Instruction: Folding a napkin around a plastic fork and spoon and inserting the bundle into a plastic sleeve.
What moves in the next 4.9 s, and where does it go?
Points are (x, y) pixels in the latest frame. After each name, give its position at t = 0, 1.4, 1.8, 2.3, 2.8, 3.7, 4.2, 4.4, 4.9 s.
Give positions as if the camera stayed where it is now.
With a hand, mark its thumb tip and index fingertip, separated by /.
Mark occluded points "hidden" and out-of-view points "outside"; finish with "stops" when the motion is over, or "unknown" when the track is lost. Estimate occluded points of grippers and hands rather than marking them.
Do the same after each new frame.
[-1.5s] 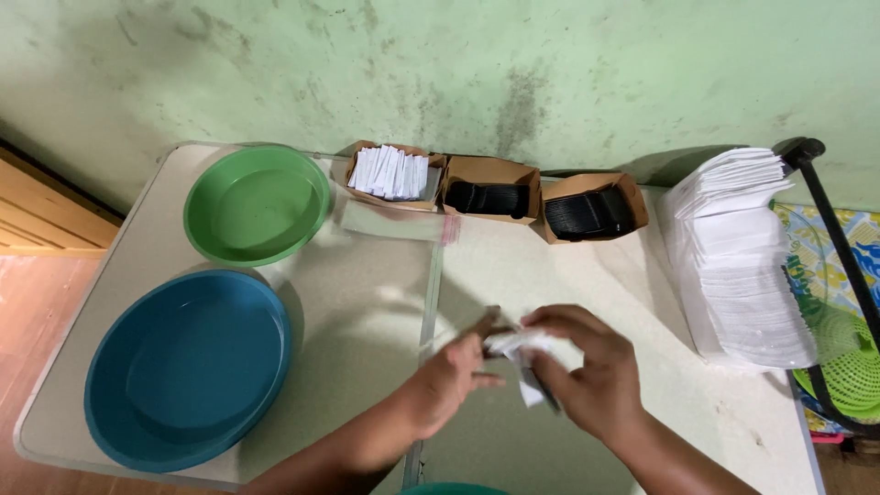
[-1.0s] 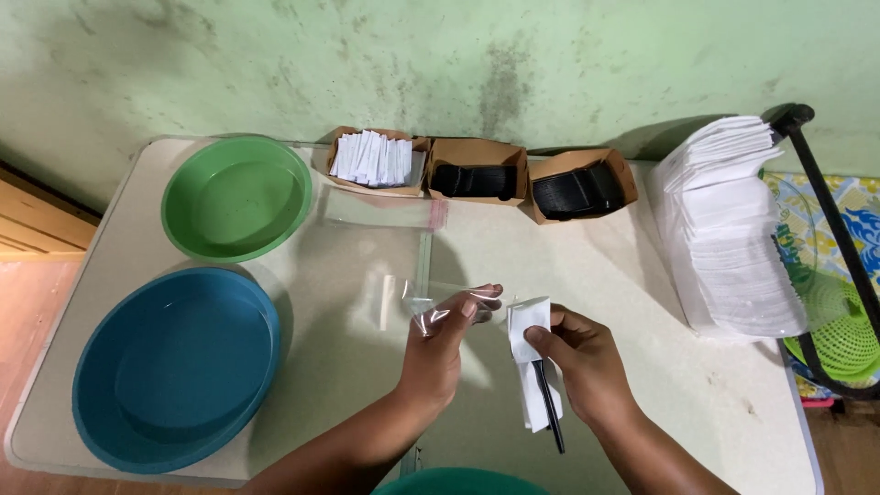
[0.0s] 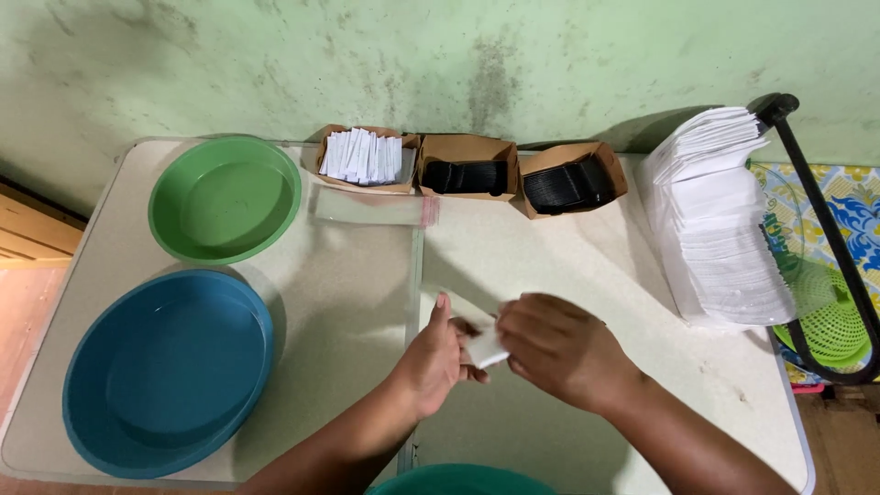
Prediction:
clear plastic sleeve: (454, 327) (445, 298) (448, 298) (473, 312) (441, 285) (445, 284) (422, 287) (427, 308) (461, 345)
napkin-wrapped black fork and spoon: (488, 346) (516, 374) (516, 378) (518, 365) (480, 327) (470, 314) (464, 325) (470, 321) (470, 347)
left hand: (438, 296)/(485, 332) (480, 308)/(494, 276) (484, 315)/(492, 280) (511, 332)/(502, 278) (455, 293)/(440, 242) (468, 305)/(464, 260) (414, 274)/(434, 248) (440, 308)/(445, 266) (497, 346)/(484, 309)
right hand: (503, 344)/(502, 338) (504, 342)/(500, 336) (499, 347)/(497, 342) (507, 339)/(507, 333) (501, 369)/(497, 350) (505, 351)/(503, 349) (508, 358)/(507, 353) (509, 340)/(505, 329) (491, 338)/(478, 328)

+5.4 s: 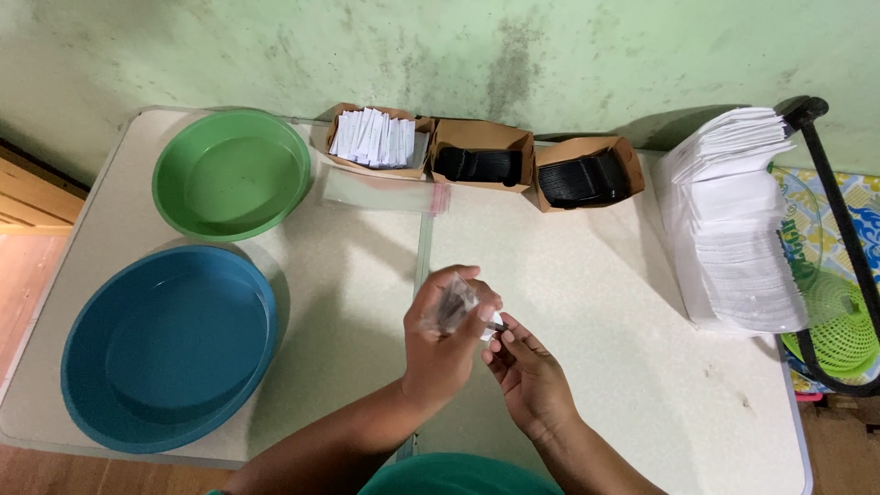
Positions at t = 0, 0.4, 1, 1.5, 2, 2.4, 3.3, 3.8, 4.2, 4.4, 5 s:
clear plastic sleeve: (455, 305) (445, 296) (456, 302) (454, 303) (440, 278) (411, 275) (409, 277) (408, 276) (416, 258) (434, 260) (472, 286)
napkin-wrapped black fork and spoon: (474, 316) (469, 311) (458, 305) (457, 305) (426, 278) (402, 276) (400, 278) (400, 276) (402, 259) (420, 259) (449, 284)
white wrapped toothpick: hidden hidden hidden hidden hidden hidden hidden (418, 119) (538, 228) (560, 260) (539, 288)
left hand: (485, 306)/(478, 275) (479, 297)/(472, 268) (489, 302)/(483, 277) (496, 312)/(492, 288) (412, 286)/(412, 253) (396, 287)/(393, 263) (395, 288)/(400, 267) (395, 285)/(398, 264) (389, 273)/(392, 251) (401, 278)/(407, 252) (430, 301)/(424, 310)
right hand: (506, 335)/(500, 317) (509, 333)/(497, 324) (512, 336)/(491, 325) (517, 335)/(501, 324) (498, 294)/(495, 279) (438, 177)/(438, 173) (406, 151)/(411, 162) (443, 146)/(446, 151) (575, 233)/(569, 227) (598, 262)/(591, 256) (584, 293)/(584, 287)

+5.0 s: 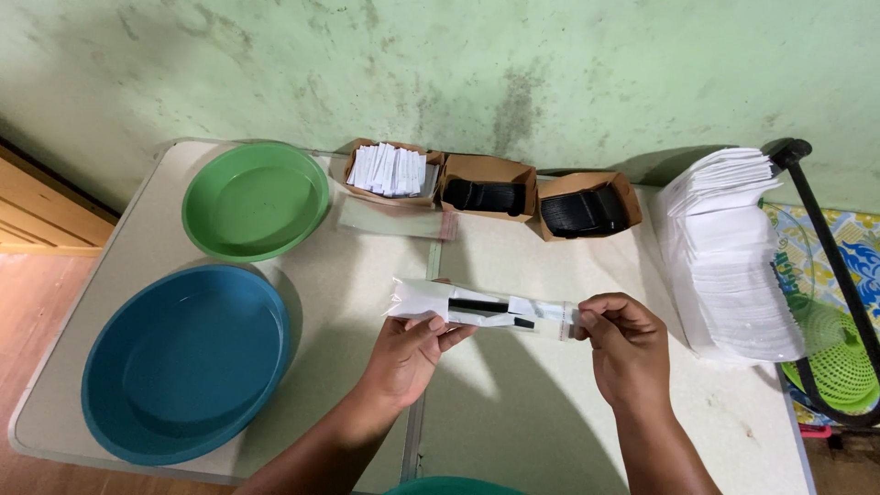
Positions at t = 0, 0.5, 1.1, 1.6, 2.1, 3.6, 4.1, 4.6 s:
clear plastic sleeve: (478, 307) (479, 307) (503, 333) (524, 357) (537, 370) (215, 148) (212, 154) (218, 164)
napkin-wrapped black fork and spoon: (457, 304) (460, 303) (487, 328) (506, 349) (515, 361) (220, 153) (218, 158) (222, 166)
white wrapped toothpick: (542, 311) (530, 326) (517, 332) (534, 356) (543, 373) hidden hidden hidden
left hand: (439, 320)/(433, 328) (443, 318)/(442, 317) (468, 336)/(482, 326) (493, 355)/(510, 342) (496, 372)/(512, 348) (232, 162)/(209, 159) (228, 163)/(191, 160) (228, 161)/(186, 161)
right hand: (585, 316)/(585, 310) (567, 331)/(569, 327) (549, 340)/(574, 317) (557, 369)/(556, 340) (593, 382)/(579, 350) unknown

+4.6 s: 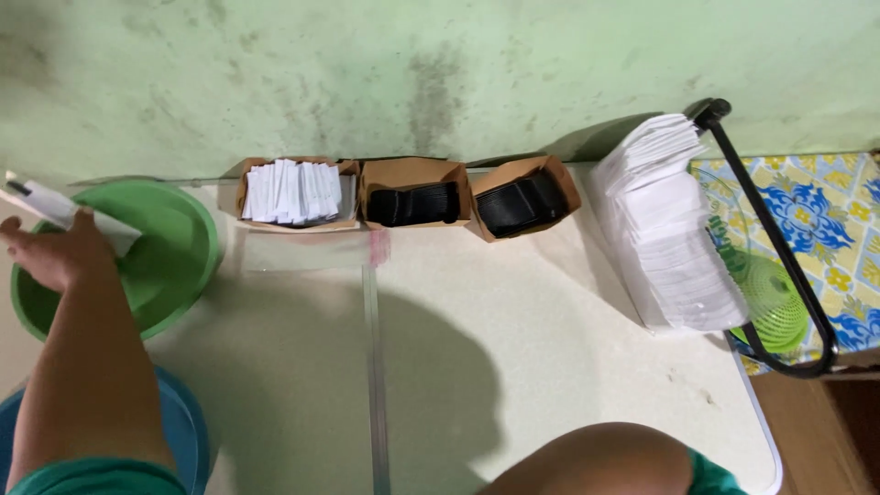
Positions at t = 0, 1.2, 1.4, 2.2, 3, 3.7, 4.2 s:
white paper napkin: hidden (658, 205) (670, 201) (490, 390) (477, 423) (496, 443) (499, 366)
left hand: (78, 209)/(12, 221) (342, 351)/(299, 309) (398, 400)/(381, 364) (485, 367)/(430, 391) (475, 401)/(468, 387) (494, 420)/(507, 401) (462, 377)/(464, 383)

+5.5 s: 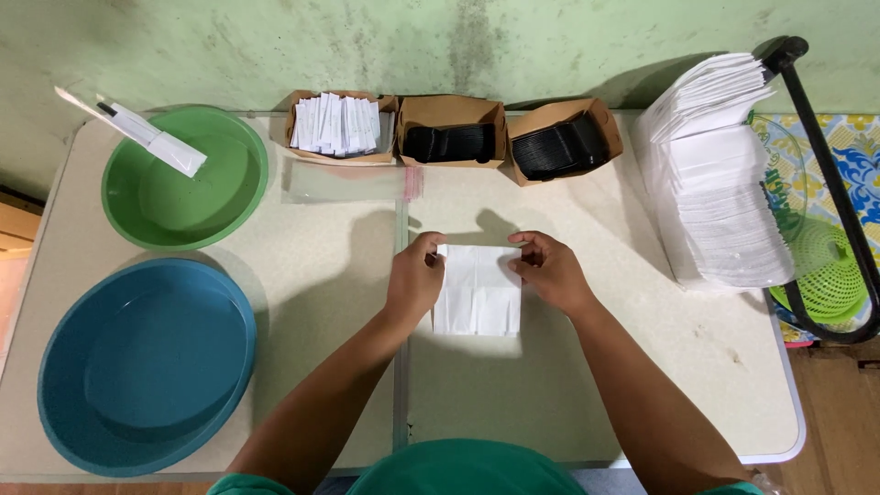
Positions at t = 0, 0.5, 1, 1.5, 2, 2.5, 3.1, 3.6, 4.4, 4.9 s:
left hand: (440, 261)/(445, 241) (443, 319)/(449, 295) (446, 321)/(450, 292) (447, 327)/(451, 295) (446, 315)/(444, 291) (438, 278)/(433, 282) (440, 278)/(438, 273) (443, 289)/(448, 277) (438, 290)/(437, 255) (433, 290)/(425, 241)
right hand: (514, 267)/(514, 241) (515, 324)/(507, 302) (506, 333)/(505, 284) (508, 320)/(505, 303) (514, 290)/(513, 291) (511, 287)/(515, 280) (507, 278)/(523, 264) (436, 339)/(447, 287) (502, 278)/(515, 253) (502, 258)/(505, 252)

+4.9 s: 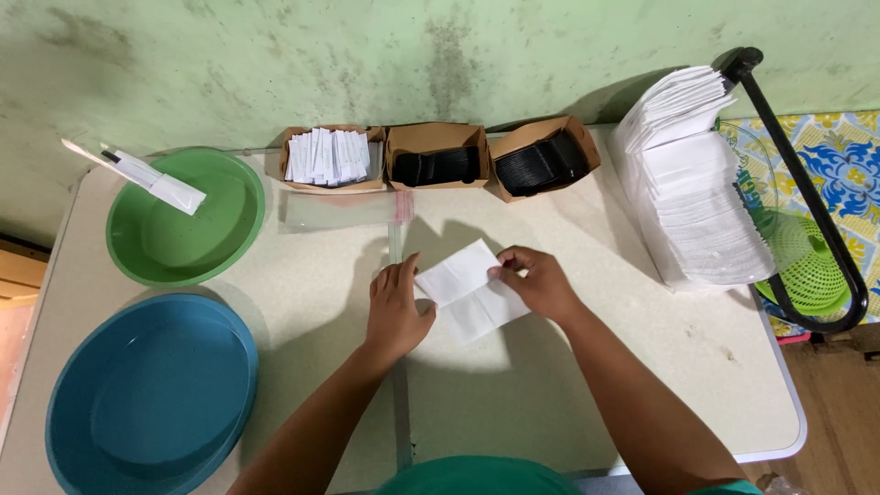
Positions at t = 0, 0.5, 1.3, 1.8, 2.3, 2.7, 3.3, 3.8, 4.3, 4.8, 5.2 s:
white paper napkin: (472, 290) (475, 278) (471, 280) (467, 286) (465, 285) (458, 278) (460, 292) (459, 299) (456, 302) (457, 305) (465, 302)
left hand: (429, 307)/(419, 260) (444, 322)/(446, 298) (436, 313)/(435, 311) (434, 313)/(428, 318) (434, 312)/(435, 309) (437, 319)/(439, 309) (439, 323)/(442, 318) (441, 329)/(448, 295) (440, 327)/(446, 296) (441, 328)/(447, 296) (441, 329)/(446, 289)
right hand: (494, 271)/(496, 265) (475, 312)/(472, 311) (484, 315)/(482, 311) (495, 315)/(498, 312) (506, 309)/(513, 303) (451, 366)/(445, 325) (505, 318)/(512, 274) (461, 280)/(466, 265) (462, 276)/(461, 270) (464, 280)/(462, 278) (489, 286)/(485, 279)

